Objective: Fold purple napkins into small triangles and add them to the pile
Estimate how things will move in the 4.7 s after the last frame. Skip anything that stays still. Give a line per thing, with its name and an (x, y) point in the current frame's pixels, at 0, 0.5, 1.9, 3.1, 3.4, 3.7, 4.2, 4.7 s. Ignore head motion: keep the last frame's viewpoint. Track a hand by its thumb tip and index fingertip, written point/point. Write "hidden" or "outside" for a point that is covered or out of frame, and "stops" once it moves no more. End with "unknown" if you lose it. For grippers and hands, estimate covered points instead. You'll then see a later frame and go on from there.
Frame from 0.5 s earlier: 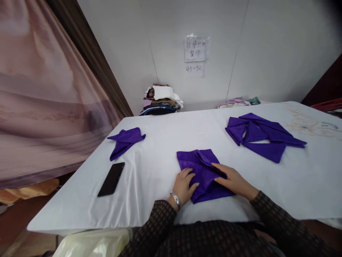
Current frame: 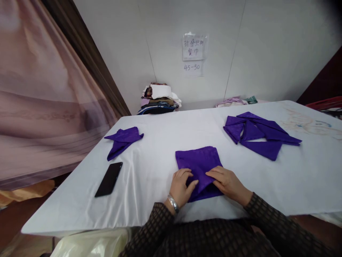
purple napkin: (200, 171) (189, 171) (188, 165) (190, 167) (195, 172) (192, 164) (179, 97) (190, 154)
left hand: (197, 181)/(195, 176) (154, 166)/(156, 164) (142, 160)/(140, 157) (170, 165)/(178, 160) (146, 163)/(152, 159) (144, 149)/(150, 145) (93, 78)/(96, 62) (140, 175)/(148, 170)
right hand: (213, 178)/(204, 175) (211, 177)/(204, 170) (227, 158)/(225, 153) (220, 190)/(218, 187) (240, 187)/(236, 180) (222, 141)/(223, 139) (285, 59)/(291, 43) (246, 165)/(242, 164)

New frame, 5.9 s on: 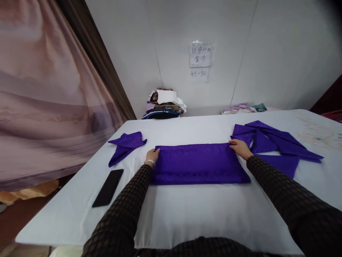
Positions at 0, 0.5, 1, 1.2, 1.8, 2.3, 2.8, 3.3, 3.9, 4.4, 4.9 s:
left hand: (159, 149)/(160, 153) (159, 148)/(160, 152) (158, 147)/(156, 148) (166, 152)/(164, 148) (178, 172)/(174, 162) (190, 181)/(185, 167) (172, 175)/(167, 164) (174, 163)/(168, 156) (180, 162)/(175, 153) (179, 161)/(175, 154) (190, 154)/(185, 147)
right hand: (230, 146)/(227, 143) (227, 143)/(225, 139) (226, 143)/(226, 139) (223, 145)/(221, 139) (235, 172)/(234, 162) (207, 188)/(203, 172) (222, 185)/(220, 170) (196, 189)/(194, 173) (178, 166)/(180, 155) (210, 153)/(212, 146) (205, 167)/(204, 156)

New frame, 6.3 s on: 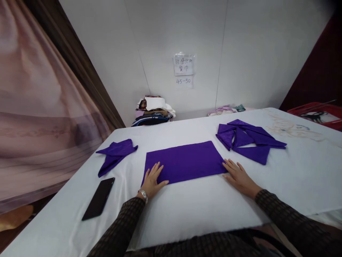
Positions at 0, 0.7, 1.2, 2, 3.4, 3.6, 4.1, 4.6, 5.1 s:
purple napkin: (184, 162) (184, 163) (183, 168) (186, 171) stops
left hand: (165, 180)/(163, 166) (143, 181)/(149, 176) (136, 144)/(132, 140) (173, 162)/(168, 156) (137, 179)/(134, 176) (148, 184)/(145, 179) (146, 181)/(141, 177) (159, 178)/(154, 170) (168, 180)/(164, 171)
right hand: (224, 175)/(221, 164) (228, 166)/(222, 165) (222, 133)/(220, 128) (178, 162)/(177, 154) (216, 163)/(215, 156) (209, 172)/(207, 162) (206, 183)/(203, 171) (192, 185)/(189, 171) (220, 170)/(219, 160)

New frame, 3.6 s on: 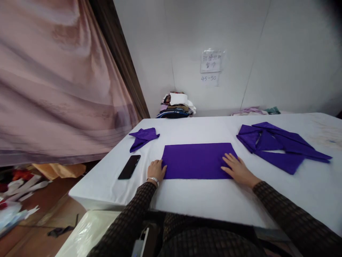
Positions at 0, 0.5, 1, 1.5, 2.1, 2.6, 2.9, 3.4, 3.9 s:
left hand: (165, 165)/(163, 161) (163, 163)/(160, 159) (175, 162)/(171, 155) (182, 166)/(179, 159) (187, 151)/(185, 145) (188, 150)/(184, 145) (182, 149)/(177, 144) stops
right hand: (223, 168)/(222, 158) (218, 176)/(216, 166) (203, 174)/(202, 162) (235, 168)/(235, 159) (190, 156)/(191, 147) (218, 145)/(220, 141) (219, 146)/(221, 142) (219, 147)/(221, 142) (188, 152)/(189, 145)

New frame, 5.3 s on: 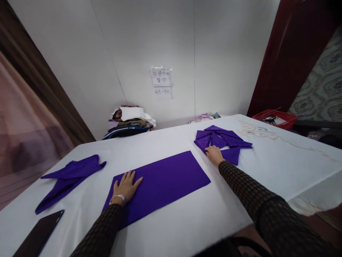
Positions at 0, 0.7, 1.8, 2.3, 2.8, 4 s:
purple napkin: (158, 184) (159, 183) (158, 188) (158, 188) (158, 188) (166, 179)
right hand: (207, 152)/(205, 151) (186, 161)/(184, 158) (147, 179)/(148, 169) (175, 166)/(177, 157) unknown

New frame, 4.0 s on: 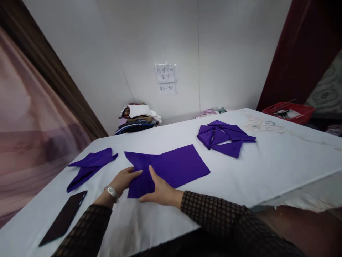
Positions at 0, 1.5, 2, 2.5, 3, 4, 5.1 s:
purple napkin: (168, 168) (185, 165) (186, 166) (184, 166) (184, 168) (188, 168) (188, 170)
left hand: (144, 172)/(141, 174) (171, 179)/(171, 174) (172, 180)/(171, 174) (170, 170)/(169, 163) (173, 159)/(169, 154) (164, 155)/(163, 151) (164, 153)/(164, 150)
right hand: (141, 204)/(151, 166) (200, 162)/(199, 151) (202, 162)/(201, 151) (191, 159)/(188, 151) (179, 158)/(181, 150) (188, 145)/(186, 145) (192, 145)/(191, 143)

